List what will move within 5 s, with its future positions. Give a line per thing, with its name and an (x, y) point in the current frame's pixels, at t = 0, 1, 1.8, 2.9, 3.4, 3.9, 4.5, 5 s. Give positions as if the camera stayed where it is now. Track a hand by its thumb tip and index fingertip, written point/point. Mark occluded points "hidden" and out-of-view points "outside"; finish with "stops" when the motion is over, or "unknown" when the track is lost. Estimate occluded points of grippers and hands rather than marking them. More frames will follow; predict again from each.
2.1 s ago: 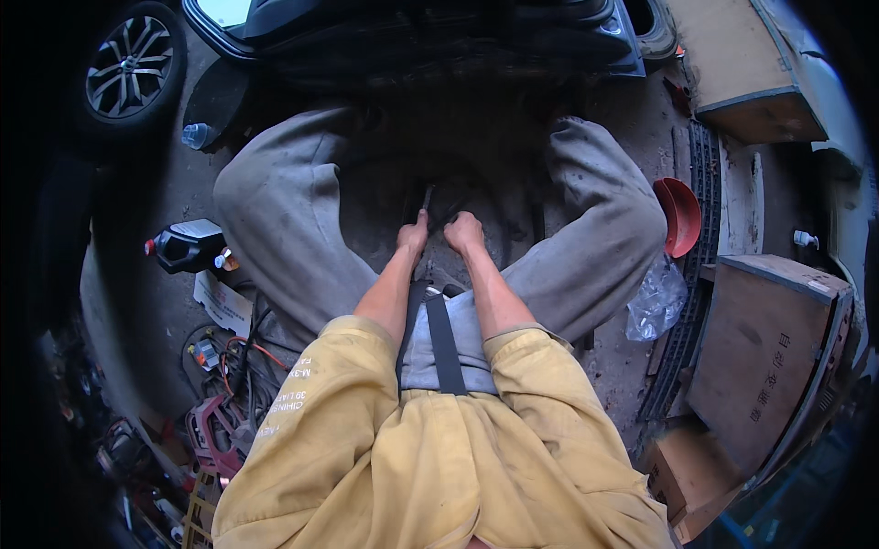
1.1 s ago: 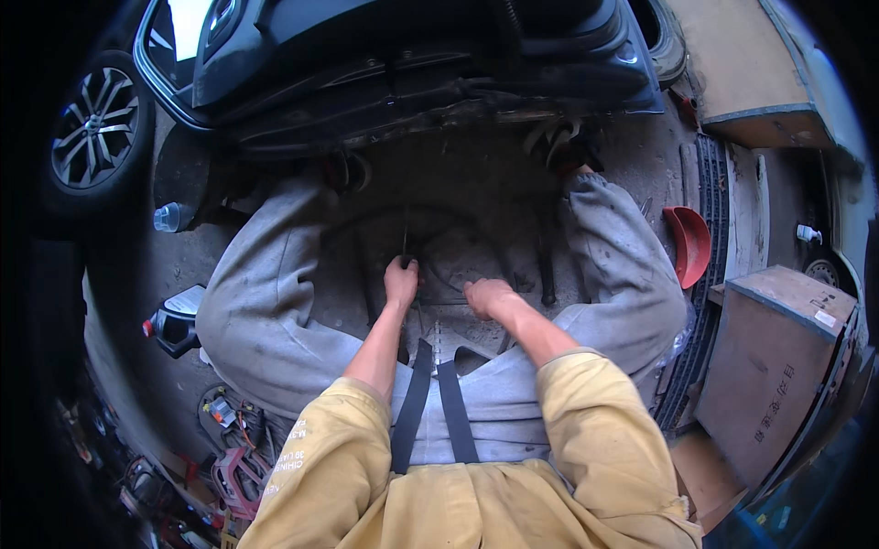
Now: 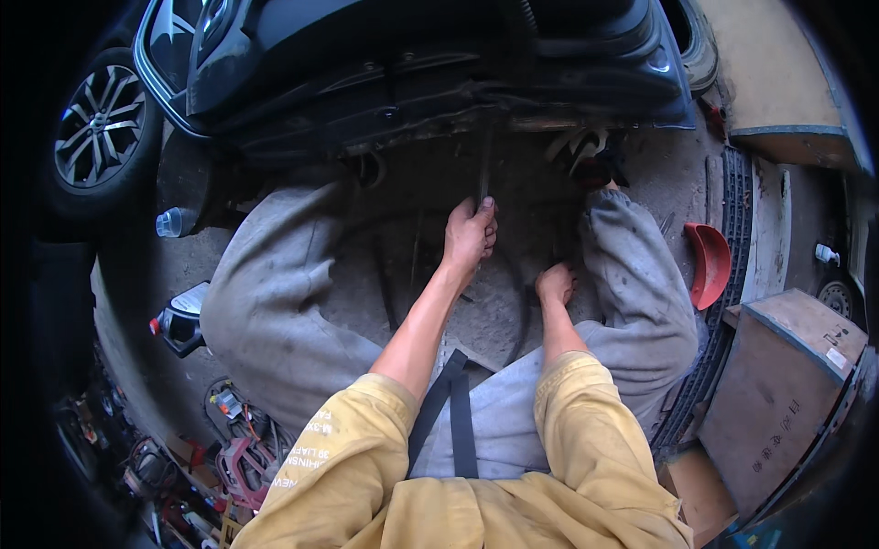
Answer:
flat steel pry bar: (482, 192) (449, 216) (449, 223) (439, 253) (419, 235) (412, 229) (423, 229) (402, 234)
body hammer with dark grip: (556, 258) (545, 252) (566, 212) (533, 233) (511, 220) (542, 164) (508, 202) (571, 234)
left hand: (490, 197)/(492, 215) (452, 221)/(465, 241) (443, 229)/(453, 241) (429, 258)/(448, 272) (411, 241)/(425, 249) (406, 236)/(421, 246) (414, 236)/(430, 247) (394, 240)/(412, 251)
right hand: (549, 271)/(566, 268) (473, 301)/(474, 306) (441, 237)/(453, 249) (452, 281)/(466, 300) (431, 268)/(450, 279) (407, 244)/(424, 260) (436, 251)/(453, 260) (393, 299)/(407, 282)

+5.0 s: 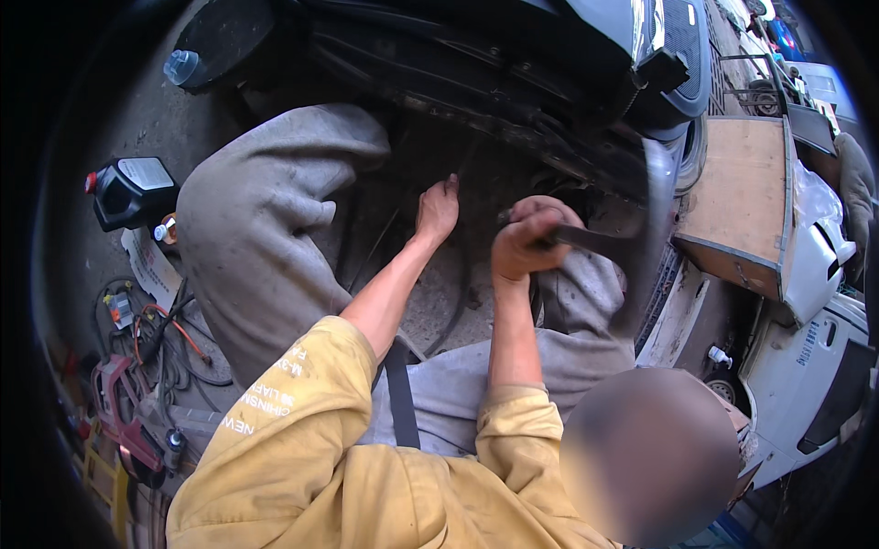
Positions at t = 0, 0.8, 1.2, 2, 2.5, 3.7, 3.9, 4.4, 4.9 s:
flat steel pry bar: (457, 173) (475, 161) (484, 159) (459, 195) (419, 235) (406, 240) (394, 250) (393, 241) (397, 251)
body hammer with dark grip: (580, 237) (581, 183) (537, 192) (557, 219) (514, 177) (495, 207) (640, 214) (488, 234) (464, 245)
left hand: (452, 174)/(452, 192) (473, 164)/(470, 180) (482, 157)/(476, 173) (451, 196)/(454, 221) (412, 238)/(419, 261) (398, 240)/(408, 266) (390, 253)/(402, 277) (389, 244)/(406, 270) (389, 254)/(404, 278)
right hand: (553, 208)/(540, 203) (566, 181)/(554, 203) (529, 185)/(520, 202) (534, 229)/(537, 242) (490, 179)/(501, 193) (472, 212)/(475, 225) (591, 222)/(580, 237) (458, 244)/(467, 255) (476, 239)/(480, 245)

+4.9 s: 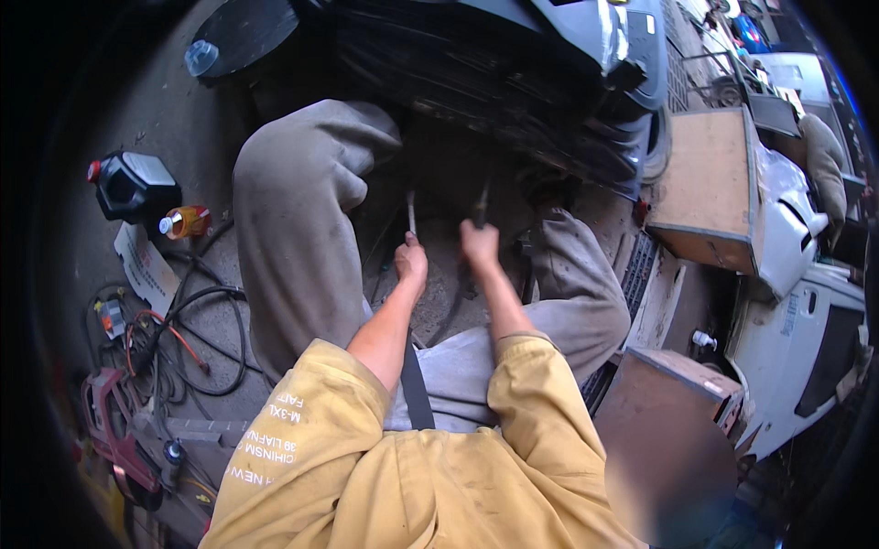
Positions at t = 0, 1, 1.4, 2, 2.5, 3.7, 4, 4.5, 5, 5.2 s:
flat steel pry bar: (412, 229) (429, 225) (436, 206) (509, 156) (498, 145) (521, 138) (511, 134) (547, 151) (565, 153) (555, 150)
body hammer with dark grip: (482, 209) (733, 149) (511, 188) (560, 207) (534, 187) (560, 169) (561, 178) (563, 186) (560, 204) (551, 209)
left hand: (405, 232)/(418, 255) (424, 227)/(435, 250) (432, 208)/(442, 232) (504, 156)/(506, 181) (496, 146)/(492, 170) (514, 137)/(518, 162) (510, 135)/(502, 159) (543, 152)/(538, 178) (564, 150)/(557, 175) (555, 149)/(545, 173)
right hand: (493, 201)/(494, 209) (682, 128)/(665, 146) (493, 201)/(491, 211) (544, 215)/(536, 227) (522, 197)/(520, 210) (550, 172)/(548, 184) (550, 183)/(546, 195) (556, 193)/(550, 201) (553, 210)/(549, 218) (545, 213)/(542, 221)

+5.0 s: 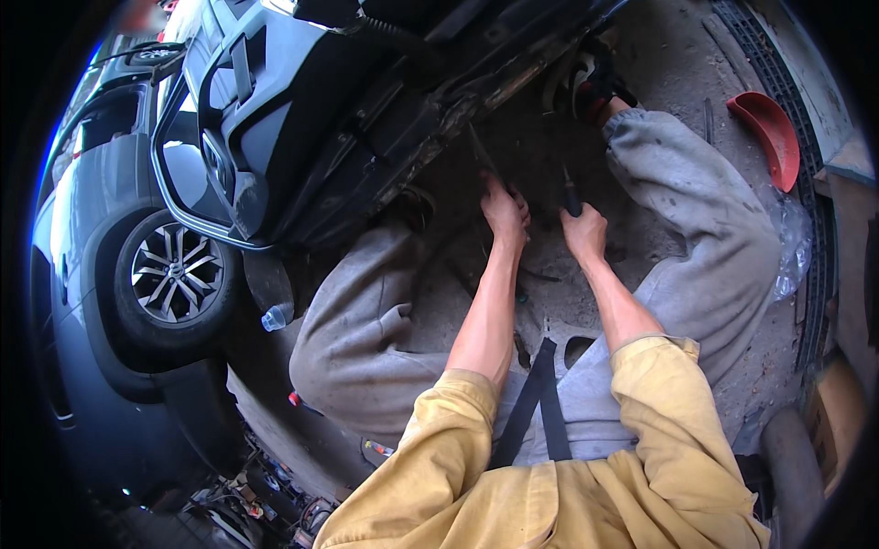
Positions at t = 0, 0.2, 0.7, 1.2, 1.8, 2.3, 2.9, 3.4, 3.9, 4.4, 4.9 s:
flat steel pry bar: (489, 166) (490, 161) (480, 154) (492, 151) (497, 140) (497, 141) (534, 202) (537, 196) (529, 202) (537, 195) (561, 198)
body hammer with dark grip: (569, 187) (572, 190) (558, 191) (553, 200) hidden hidden hidden hidden hidden hidden hidden
left hand: (481, 170)/(512, 194) (485, 165)/(513, 190) (483, 159)/(500, 166) (486, 159)/(516, 183) (515, 162)/(517, 166) (517, 168)/(518, 168) (444, 151)/(449, 141) (453, 126)/(459, 129) (447, 124)/(451, 131) (443, 119)/(446, 130) (458, 115)/(458, 124)
right hand: (564, 209)/(574, 212) (567, 211)/(578, 214) (559, 213)/(572, 209) (561, 222)/(575, 219) (490, 143)/(501, 144) (489, 150)/(498, 149) (532, 214)/(544, 217) (533, 208)/(545, 209) (525, 213)/(536, 212) (530, 203)/(539, 201) (557, 207)/(568, 208)

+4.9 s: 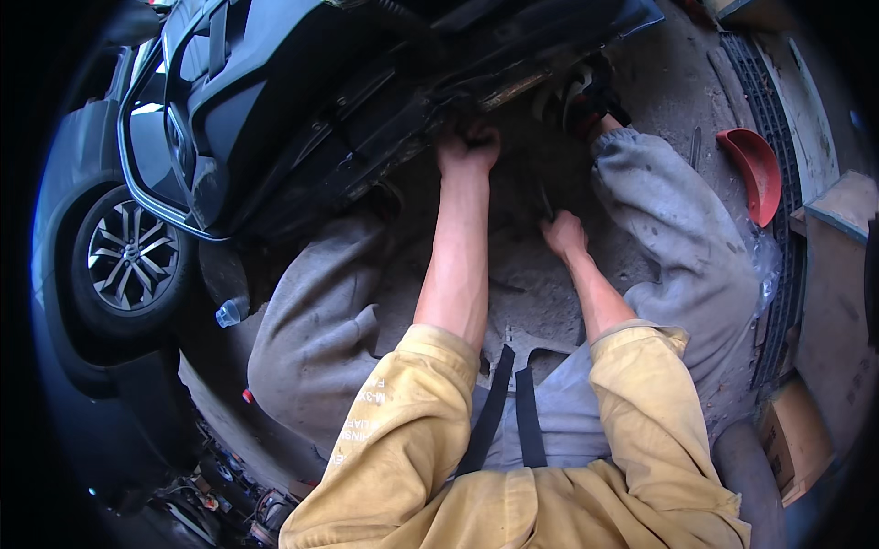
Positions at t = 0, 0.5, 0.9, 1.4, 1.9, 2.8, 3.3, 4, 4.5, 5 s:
flat steel pry bar: (548, 210) (536, 176) (534, 134) (543, 123) (535, 105) (515, 123) (515, 130) (516, 124) (542, 112) (527, 105)
left hand: (452, 111)/(451, 121) (455, 142)/(455, 147) (420, 127)/(430, 120) (437, 62)/(418, 24) (437, 55)/(424, 7) (396, 84)/(378, 33) (420, 71)/(407, 10) (417, 72)/(410, 16) (499, 101)/(505, 51) (503, 67)/(482, 34)
right hand: (543, 220)/(553, 221) (532, 178)/(541, 190) (534, 139)/(541, 148) (542, 126)/(549, 131) (528, 110)/(540, 115) (512, 119)/(516, 129) (513, 119)/(509, 135) (515, 106)/(509, 125) (536, 104)/(535, 115) (530, 101)/(528, 110)

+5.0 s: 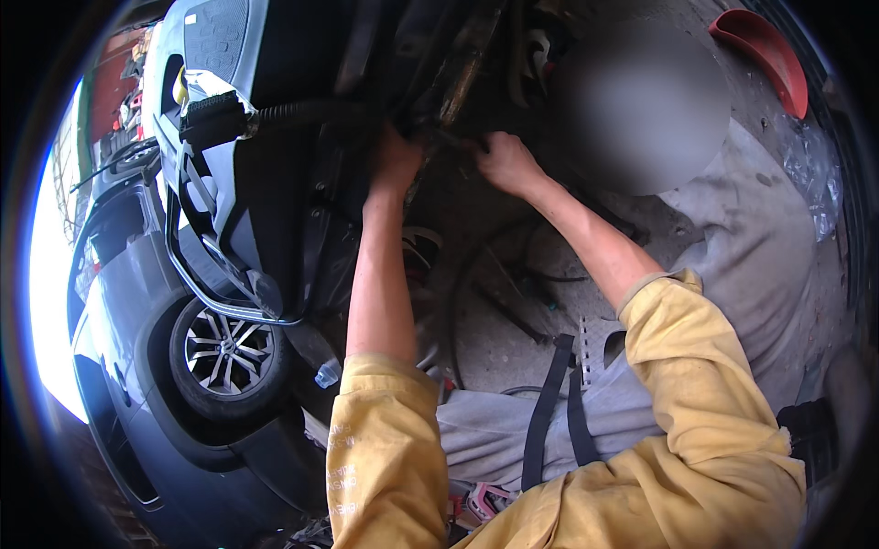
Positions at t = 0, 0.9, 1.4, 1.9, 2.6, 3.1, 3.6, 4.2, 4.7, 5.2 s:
flat steel pry bar: (474, 147) (483, 151) (476, 148) (465, 158) (487, 120) (483, 127) (486, 121) (472, 138) (478, 117) (469, 149)
left hand: (428, 128)/(396, 105) (433, 116)/(408, 98) (434, 107)/(406, 97) (431, 107)/(397, 96) (426, 110)/(396, 103) (411, 101)/(387, 97) (408, 102)/(389, 99) (399, 110)/(377, 106) (403, 94)/(387, 94) (397, 117)/(373, 105)
right hand: (471, 144)/(480, 148) (477, 155)/(487, 156) (482, 157)/(485, 154) (457, 157)/(470, 165) (480, 121)/(497, 126) (479, 130)/(495, 131) (475, 127)/(492, 126) (468, 146)/(488, 146) (470, 123)/(489, 118) (466, 156)/(484, 152)

